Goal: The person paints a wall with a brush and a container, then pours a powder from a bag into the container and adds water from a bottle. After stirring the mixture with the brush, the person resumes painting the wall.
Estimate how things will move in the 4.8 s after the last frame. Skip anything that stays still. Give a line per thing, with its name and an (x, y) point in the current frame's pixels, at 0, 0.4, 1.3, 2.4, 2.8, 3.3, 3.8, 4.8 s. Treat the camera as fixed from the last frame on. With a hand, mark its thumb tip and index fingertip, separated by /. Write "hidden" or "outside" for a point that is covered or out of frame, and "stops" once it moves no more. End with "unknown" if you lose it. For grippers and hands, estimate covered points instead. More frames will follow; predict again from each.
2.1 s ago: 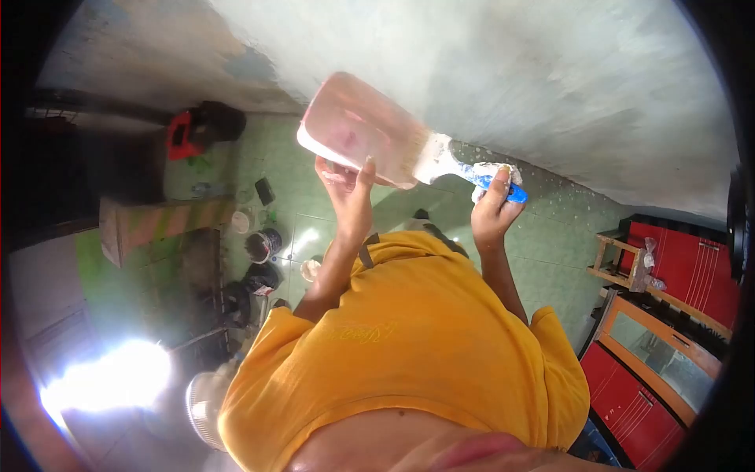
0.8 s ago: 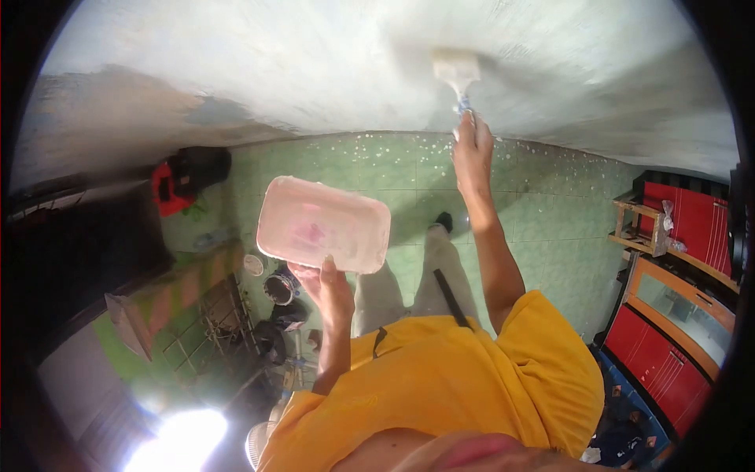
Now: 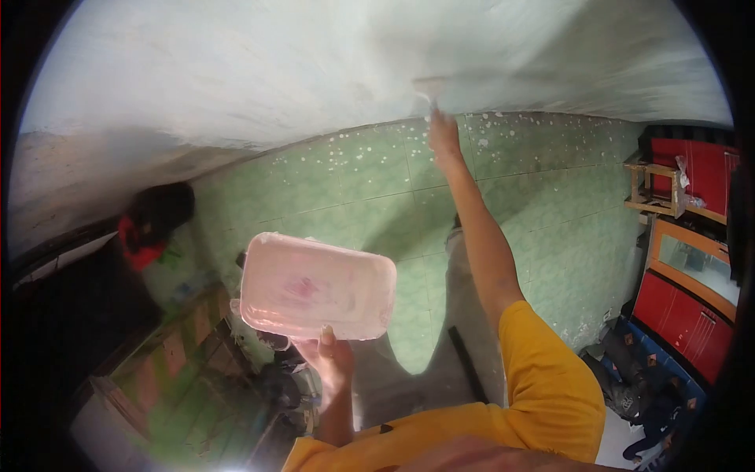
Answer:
pink plastic container: (317, 287) (318, 298) (314, 298) (342, 226) (362, 235) (327, 220) (326, 219) (319, 234)
blue-handled paintbrush: (433, 101) (450, 53) (450, 65) (471, 269) (447, 250) (477, 216) (417, 150) (414, 115)
left hand: (328, 333)/(285, 298) (332, 348)/(282, 306) (328, 345)/(281, 307) (381, 283)/(304, 243) (405, 292)/(323, 255) (355, 261)/(291, 245) (341, 242)/(300, 235) (330, 258)/(304, 242)
right hand: (432, 108)/(427, 120) (452, 84)/(441, 94) (447, 98)/(436, 110) (524, 278)/(516, 270) (492, 253)/(483, 253) (523, 232)/(504, 218) (416, 150)/(417, 158) (414, 128)/(415, 127)

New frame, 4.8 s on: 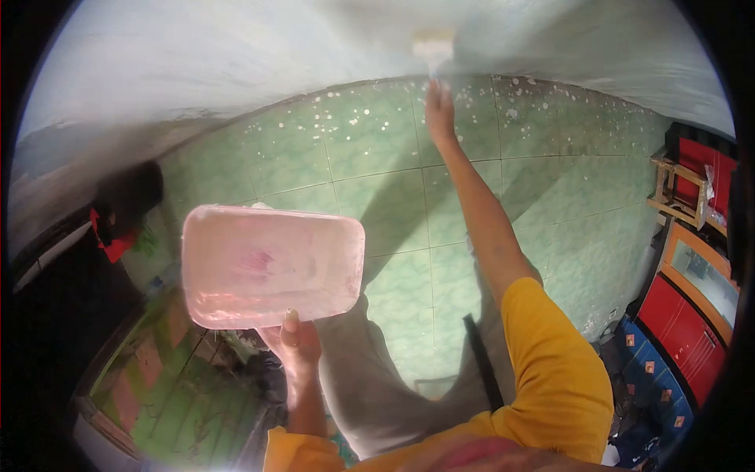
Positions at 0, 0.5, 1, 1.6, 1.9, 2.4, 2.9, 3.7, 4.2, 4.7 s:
pink plastic container: (271, 265) (271, 257) (249, 304) (260, 280) (239, 316) (242, 269) (215, 313) (243, 267) (209, 319) (238, 295)
blue-handled paintbrush: (433, 66) (419, 82) (444, 45) (417, 82) (438, 55) (415, 94) (437, 44) (409, 89) (442, 43) (411, 95)
left hand: (288, 316)/(252, 275) (284, 300)/(258, 266) (265, 361)/(236, 308) (273, 327)/(247, 288) (251, 368)/(231, 320) (253, 313)/(234, 277) (226, 371)/(207, 312) (255, 310)/(236, 275) (220, 377)/(202, 319) (251, 342)/(231, 303)
right hand: (433, 84)/(433, 83) (419, 88)/(416, 96) (446, 71)/(441, 65) (419, 87)/(413, 100) (439, 82)/(426, 92) (413, 98)/(409, 108) (444, 75)/(431, 93) (406, 91)/(402, 100) (441, 76)/(427, 89) (412, 101)/(407, 113)

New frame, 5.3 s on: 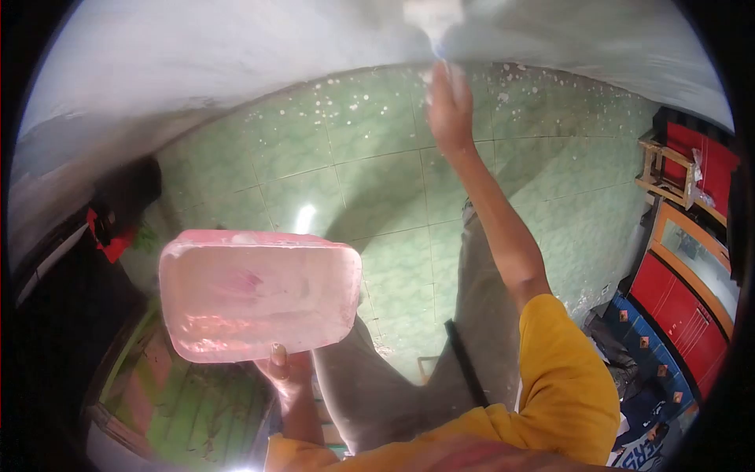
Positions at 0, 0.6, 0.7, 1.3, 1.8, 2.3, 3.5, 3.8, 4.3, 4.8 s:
pink plastic container: (258, 295) (258, 272) (258, 272) (226, 363) hidden hidden hidden hidden hidden (229, 288)
blue-handled paintbrush: (436, 40) (403, 84) (406, 80) (514, 7) hidden hidden hidden hidden hidden (398, 89)
left hand: (276, 351)/(250, 301) (275, 318)/(255, 283) (279, 312)/(257, 283) (253, 441)/(209, 357) unknown
right hand: (441, 67)/(431, 84) (406, 87)/(404, 99) (405, 85)/(400, 97) (532, 68)/(508, 93) unknown

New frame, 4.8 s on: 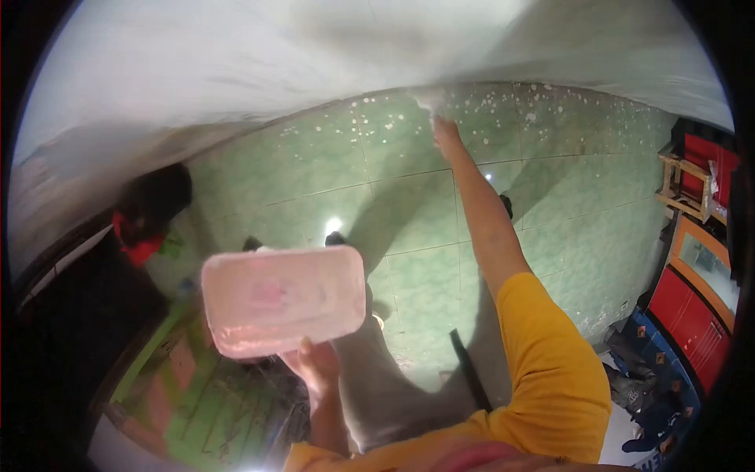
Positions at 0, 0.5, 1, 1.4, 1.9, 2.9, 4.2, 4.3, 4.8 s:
pink plastic container: (283, 300) (295, 299) (281, 291) (266, 316) (261, 319) (216, 385) hidden hidden hidden
blue-handled paintbrush: (433, 111) (461, 84) (435, 105) (447, 86) (434, 86) (519, 44) hidden hidden hidden
left hand: (305, 342)/(268, 305) (310, 338)/(284, 305) (296, 321)/(282, 298) (281, 358)/(266, 323) (274, 358)/(263, 327) (245, 443)/(210, 386) unknown
right hand: (434, 111)/(431, 121) (462, 107)/(453, 113) (434, 109)/(433, 115) (449, 99)/(443, 111) (432, 99)/(430, 100) (532, 92)/(513, 115) unknown

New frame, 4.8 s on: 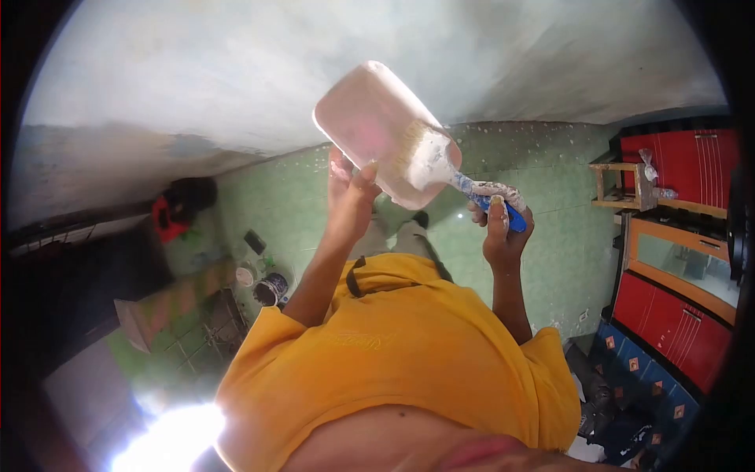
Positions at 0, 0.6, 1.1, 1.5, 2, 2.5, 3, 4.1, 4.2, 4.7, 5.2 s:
pink plastic container: (385, 133) (506, 146) (609, 187) (623, 203) (666, 211) (668, 201) (652, 196) stops
blue-handled paintbrush: (454, 178) (555, 191) (641, 224) (648, 237) (680, 236) (679, 222) (661, 212) stops
clear plastic bag of white powder: (649, 168) (649, 168) (649, 168) (649, 168) (649, 168) (649, 168) (649, 168) (658, 169) (662, 166) (671, 180) (656, 209)
left hand: (372, 164)/(352, 131) (518, 169)/(497, 147) (625, 212)/(606, 190) (640, 224)/(628, 207) (680, 227)/(671, 215) (679, 208)/(670, 200) (661, 195)/(651, 187) (667, 167)/(666, 166) (671, 165)/(670, 163) (683, 181)/(685, 179) (668, 201)/(668, 195)
right hand: (492, 199)/(478, 191) (568, 205)/(571, 189) (627, 238)/(645, 207) (635, 247)/(648, 221) (671, 244)/(681, 227) (673, 226)/(682, 214) (658, 213)/(663, 206) (653, 220)/(658, 215) (653, 222)/(657, 216) (676, 188)/(681, 177) (662, 204)/(658, 199)

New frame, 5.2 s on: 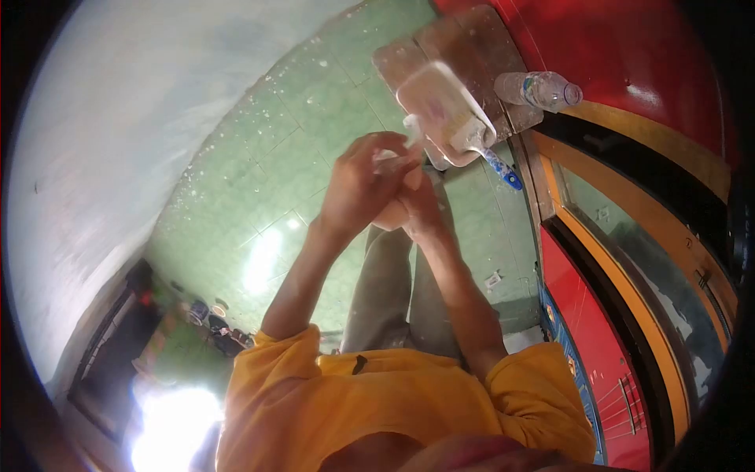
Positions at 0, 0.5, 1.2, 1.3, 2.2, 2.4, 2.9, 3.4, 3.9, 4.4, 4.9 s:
clear plastic bag of white powder: (399, 191) (418, 186) (430, 194) (430, 190) (436, 185) (437, 185) (437, 182) (442, 183) (446, 182) (449, 178) (456, 169)
left hand: (408, 168)/(400, 141) (426, 202)/(420, 180) (439, 201)/(438, 195) (435, 179)/(436, 180) (444, 173)/(444, 174) (442, 174)/(444, 178) (440, 178)/(441, 184) (442, 181)/(444, 189) (446, 184)/(443, 190) (449, 189)/(445, 195) (451, 201)/(442, 197)
right hand: (385, 184)/(383, 161) (415, 171)/(420, 148) (437, 141)/(429, 134) (436, 141)/(426, 132) (436, 121)/(425, 127) (434, 122)/(425, 126) (425, 119)/(418, 128) (424, 114)/(417, 123) (424, 108)/(417, 118) (425, 102)/(420, 115) (439, 112)/(435, 131)

